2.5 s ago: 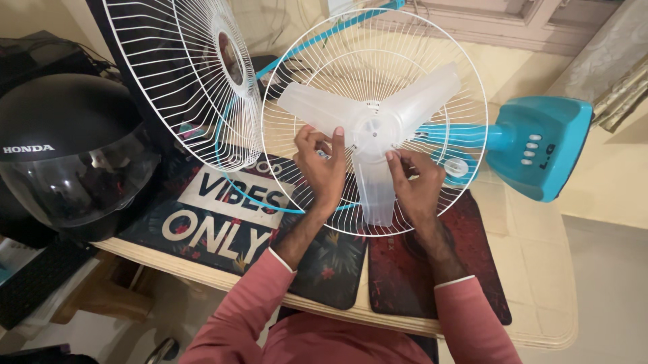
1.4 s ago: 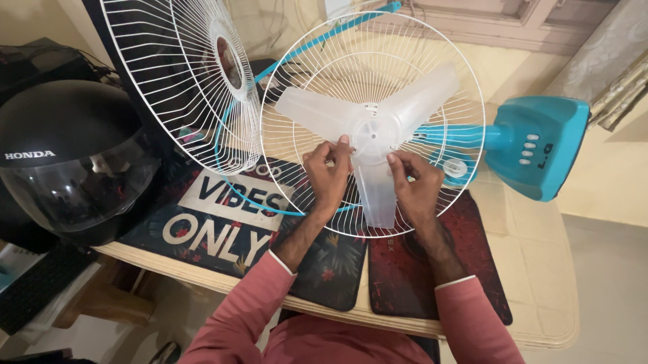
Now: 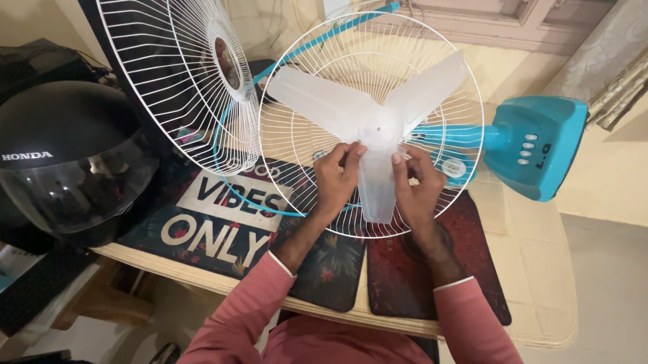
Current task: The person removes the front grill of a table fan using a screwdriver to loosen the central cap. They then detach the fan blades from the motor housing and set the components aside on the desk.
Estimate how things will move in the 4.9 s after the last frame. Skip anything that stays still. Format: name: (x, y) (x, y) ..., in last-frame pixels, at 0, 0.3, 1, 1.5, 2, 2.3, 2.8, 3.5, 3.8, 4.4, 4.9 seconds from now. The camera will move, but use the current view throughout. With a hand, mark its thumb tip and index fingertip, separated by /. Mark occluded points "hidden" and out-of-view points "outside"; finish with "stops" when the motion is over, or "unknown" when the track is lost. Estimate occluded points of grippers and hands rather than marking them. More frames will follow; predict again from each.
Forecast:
translucent three-blade fan propeller: (378, 128) (363, 117) (377, 96) (374, 101) (370, 138) (372, 126) (370, 118) (365, 96) (413, 69) (503, 41) (422, 78)
left hand: (363, 146)/(360, 146) (349, 137)/(347, 137) (364, 124)/(365, 117) (365, 130)/(363, 121) (360, 171)/(364, 153) (344, 162)/(357, 150) (338, 150)/(347, 137) (310, 133)/(307, 117) (316, 133)/(322, 119) (329, 140)/(331, 128) (331, 139)/(338, 130)
right hand: (396, 157)/(401, 147) (374, 171)/(398, 146) (373, 178)/(406, 131) (386, 167)/(416, 139) (402, 176)/(418, 153) (402, 175)/(420, 150) (410, 167)/(432, 138) (438, 144)/(449, 126) (474, 126)/(485, 117) (532, 83)/(553, 50) (485, 94)/(492, 82)

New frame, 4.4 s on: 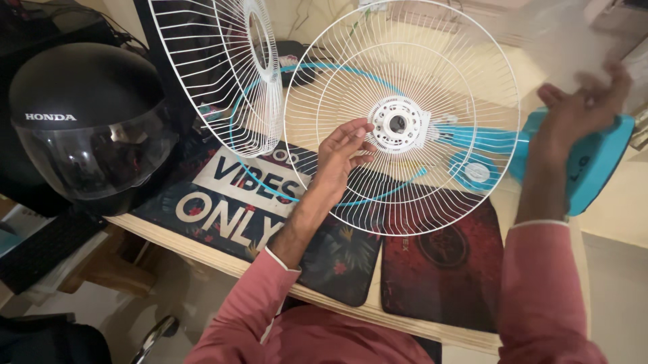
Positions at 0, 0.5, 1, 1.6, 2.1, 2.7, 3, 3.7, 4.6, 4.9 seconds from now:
translucent three-blade fan propeller: (557, 51) (459, 81) (445, 83) (421, 84) (412, 88) (404, 97) hidden hidden hidden hidden
white plastic grill locking nut: (397, 124) (397, 124) (397, 124) (397, 124) (397, 124) (397, 124) (397, 124) (408, 129) stops
left hand: (363, 134)/(366, 123) (366, 134)/(373, 126) (367, 138)/(374, 130) (368, 137)/(375, 129) (369, 137)/(376, 130) (370, 138)/(378, 131) (369, 138)/(376, 131) (390, 143)/(389, 115) (409, 148)/(410, 115) (413, 143)/(406, 110)
right hand: (581, 98)/(610, 66) (524, 105)/(532, 93) (525, 89)/(503, 102) (517, 87)/(504, 84) (496, 89)/(486, 81) (488, 121)/(477, 112) (515, 87)/(498, 89) (409, 146)/(414, 126) (374, 181)/(444, 132) (372, 184)/(438, 132)

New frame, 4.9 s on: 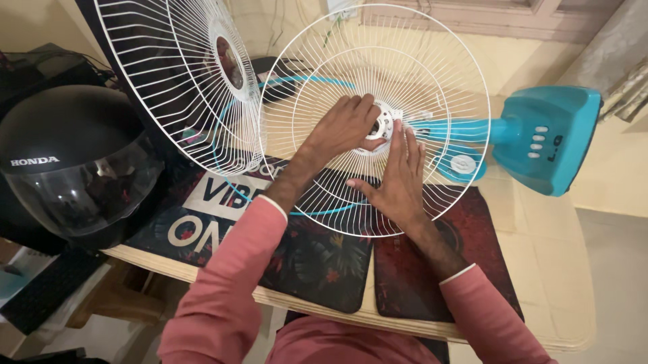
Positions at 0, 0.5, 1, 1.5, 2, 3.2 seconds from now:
left hand: (383, 140)/(370, 109) (388, 133)/(371, 114) (385, 122)/(365, 119) (390, 134)/(373, 107) (390, 127)/(371, 117) (388, 136)/(377, 101)
right hand: (345, 186)/(401, 126) (347, 184)/(401, 127) (347, 184)/(399, 131) (349, 178)/(404, 129) (350, 180)/(401, 130) (352, 172)/(404, 131)

